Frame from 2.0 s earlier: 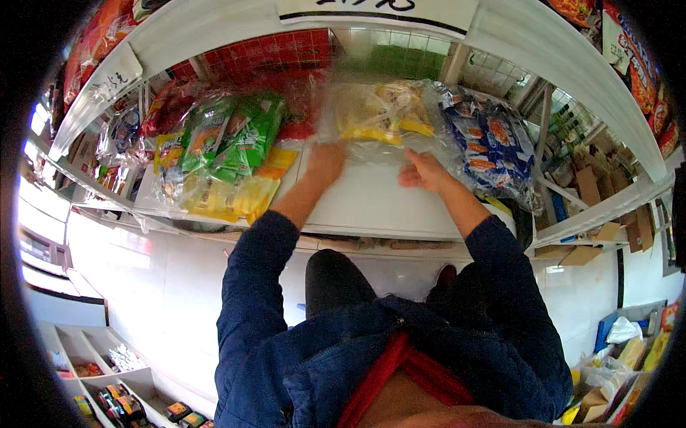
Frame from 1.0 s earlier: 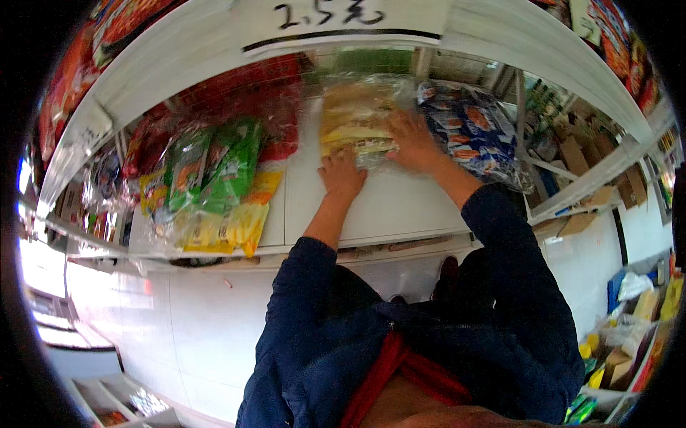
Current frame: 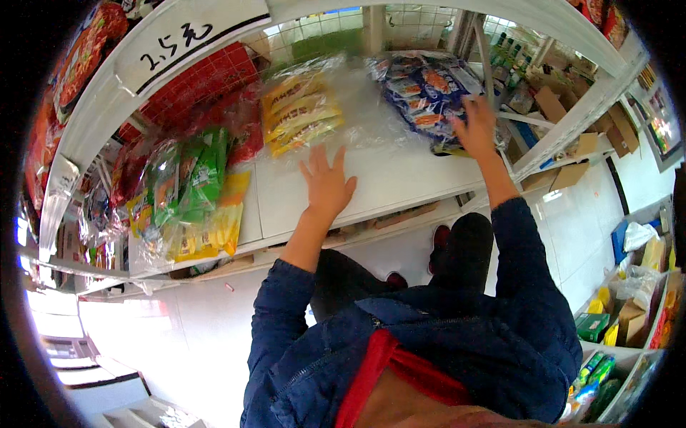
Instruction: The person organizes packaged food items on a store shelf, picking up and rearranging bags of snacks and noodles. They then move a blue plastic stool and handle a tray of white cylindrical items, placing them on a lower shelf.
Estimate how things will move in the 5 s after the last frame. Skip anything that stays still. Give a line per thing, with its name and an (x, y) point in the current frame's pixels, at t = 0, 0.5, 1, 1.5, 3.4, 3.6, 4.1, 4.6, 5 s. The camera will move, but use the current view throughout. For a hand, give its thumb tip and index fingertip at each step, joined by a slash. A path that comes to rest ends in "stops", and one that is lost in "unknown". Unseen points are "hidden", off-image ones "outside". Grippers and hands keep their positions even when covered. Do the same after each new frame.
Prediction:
black and yellow cloth: (450, 149) (469, 160) (347, 190) (274, 228) (334, 207) stops
clear bag of green snack packets: (188, 177) (188, 177) (188, 177) (179, 186) (265, 186) (294, 179) (313, 182) (300, 199) (322, 176)
left hand: (352, 179)/(340, 148) (355, 200)/(345, 175) (329, 168)/(331, 157) (224, 208)/(196, 188) (246, 252)/(233, 238) (264, 245)/(247, 225) (255, 220)/(251, 217) (264, 229)/(255, 219) (292, 206)/(273, 196)
right hand: (454, 120)/(467, 99) (484, 168)/(492, 158) (368, 183)/(359, 166) (325, 203)/(312, 177) (326, 176)/(317, 159) (365, 192)/(358, 166) (372, 193)/(371, 173) (357, 218)/(350, 191) (393, 182)/(391, 165)

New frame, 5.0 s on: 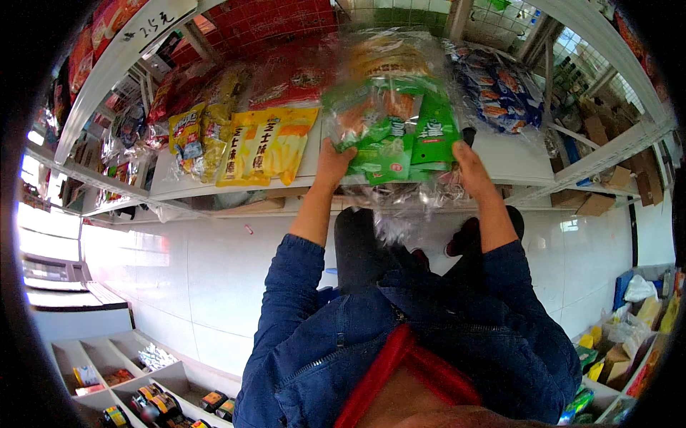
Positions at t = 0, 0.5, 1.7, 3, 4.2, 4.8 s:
black and yellow cloth: (468, 137) (468, 154) (500, 151) (500, 151) (331, 121) (431, 97)
left hand: (355, 152)/(337, 139) (372, 194)/(374, 146) (376, 175)/(379, 146) (392, 193)/(397, 144) (390, 192)/(396, 145) (389, 186)/(395, 144)
right hand: (455, 156)/(456, 140) (473, 157)/(478, 139) (449, 188)/(441, 162) (465, 128)/(465, 124) (353, 114)/(350, 102) (443, 106)/(447, 97)

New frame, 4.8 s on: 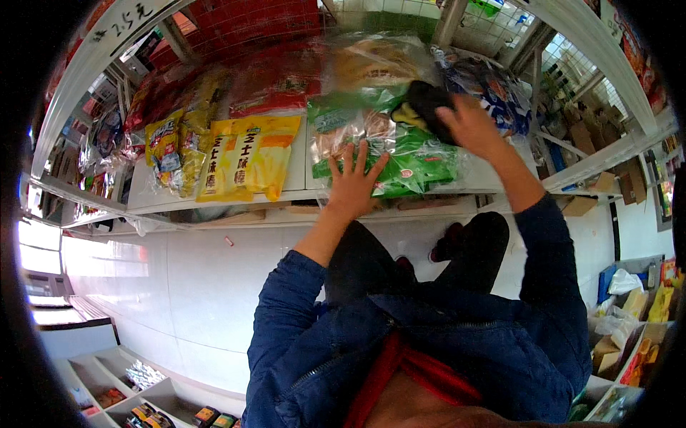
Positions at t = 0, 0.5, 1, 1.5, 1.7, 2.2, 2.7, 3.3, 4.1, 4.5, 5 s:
black and yellow cloth: (427, 109) (443, 157) (498, 153) (396, 179) (371, 131) (425, 161) (440, 81) (481, 143) (477, 145) (479, 148) (511, 151)
clear bag of green snack packets: (384, 144) (379, 136) (400, 62) (363, 134) (370, 195) (362, 166) (360, 127) (364, 123) (384, 135) stops
yellow cheese stick snack pack: (265, 155) (265, 155) (265, 155) (265, 155) (265, 155) (265, 155) (265, 155) (265, 155) (260, 149) (288, 152) (291, 153)
left hand: (377, 199)/(385, 155) (367, 186)/(382, 161) (342, 48)/(333, 71) (333, 192)/(335, 189) (339, 198)/(341, 195) (352, 202)/(358, 196) (375, 159)/(390, 151) (404, 166)/(413, 162) (294, 159)/(264, 139) (300, 167)/(270, 151) (261, 163)/(231, 159)
right hand: (437, 118)/(440, 108) (475, 164)/(472, 151) (504, 157)/(500, 151) (356, 223)/(357, 197) (330, 150)/(338, 131) (423, 141)/(436, 131) (457, 70)/(464, 61) (435, 146)/(434, 138) (481, 139)/(490, 123) (495, 146)/(497, 135) (552, 149)/(553, 145)

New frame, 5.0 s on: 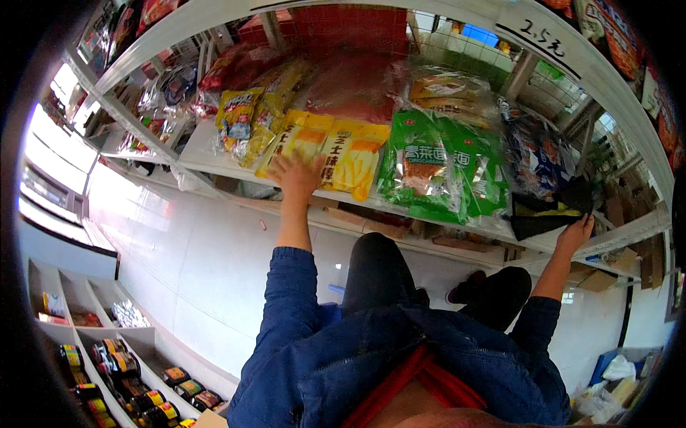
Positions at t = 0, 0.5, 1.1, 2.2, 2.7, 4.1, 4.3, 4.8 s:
black and yellow cloth: (549, 211) (551, 226) (530, 221) (624, 224) (610, 157) (504, 178) stops
small yellow and blue snack packet: (238, 113) (238, 113) (238, 113) (238, 113) (238, 113) (226, 100) (306, 115) (319, 140)
left hand: (325, 159)/(298, 147) (322, 169)/(298, 153) (264, 157)/(238, 153) (337, 203)/(326, 178) (274, 190)/(255, 177) (246, 120)/(232, 119) (311, 132)/(298, 128) (256, 147)/(233, 132)
right hand: (586, 215)/(587, 212) (588, 219)/(589, 213) (529, 215)/(543, 202) (645, 227)/(646, 227) (631, 121)/(648, 122) (480, 147)/(480, 138) (443, 147)/(441, 137) (424, 161)/(422, 150)

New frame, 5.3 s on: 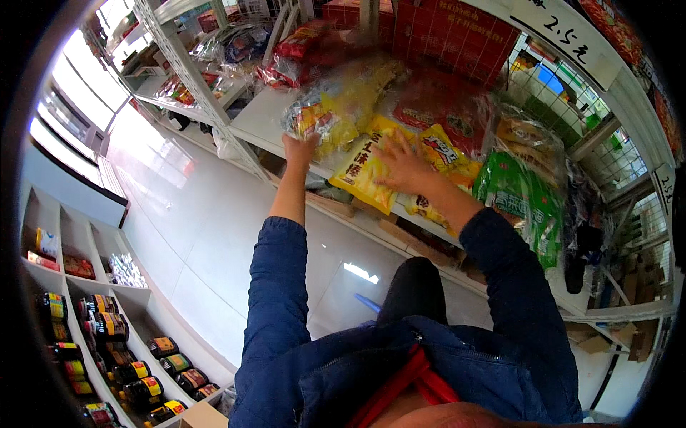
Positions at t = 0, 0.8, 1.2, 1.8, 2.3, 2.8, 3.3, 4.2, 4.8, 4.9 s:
clear bag of yellow and blue snack packets: (338, 107) (309, 142) (307, 151) (310, 156) (338, 155) (333, 95) (358, 105) (374, 92) (388, 106) (383, 109)
left hand: (317, 133)/(293, 133) (264, 189)/(252, 179) (265, 195)/(280, 187) (258, 200)/(277, 193) (257, 183)/(275, 185) (303, 138)/(299, 131) (355, 152)/(330, 146) (375, 111)/(369, 81) (341, 148)/(325, 125) (336, 154)/(319, 131)
right hand: (383, 178)/(381, 147) (386, 115)/(394, 85) (357, 86)/(356, 84) (338, 64)/(340, 59) (378, 48)/(383, 50) (401, 19)/(402, 15) (406, 76)/(411, 70) (551, 206)/(557, 188) (575, 260)/(579, 249) (575, 256)/(578, 244)

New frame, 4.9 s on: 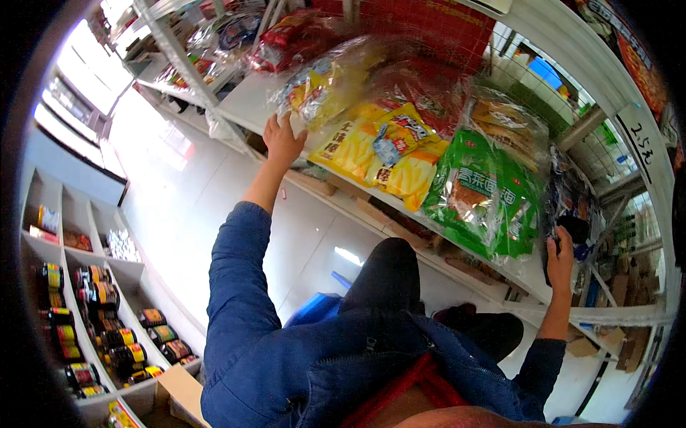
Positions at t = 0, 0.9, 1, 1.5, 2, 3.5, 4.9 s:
black and yellow cloth: (566, 238) (567, 233) (567, 233) (567, 241) (565, 240) (525, 337) outside
left hand: (304, 133)/(288, 112) (312, 117)/(295, 125) (312, 118)/(296, 125) (284, 133)/(276, 122) (428, 213)/(439, 183) (488, 327)/(501, 321) outside
right hand: (551, 239)/(556, 227) (547, 254)/(552, 242) (543, 253)/(548, 240) (542, 258)/(548, 248) (553, 264)/(563, 258) (526, 324)/(520, 318) outside

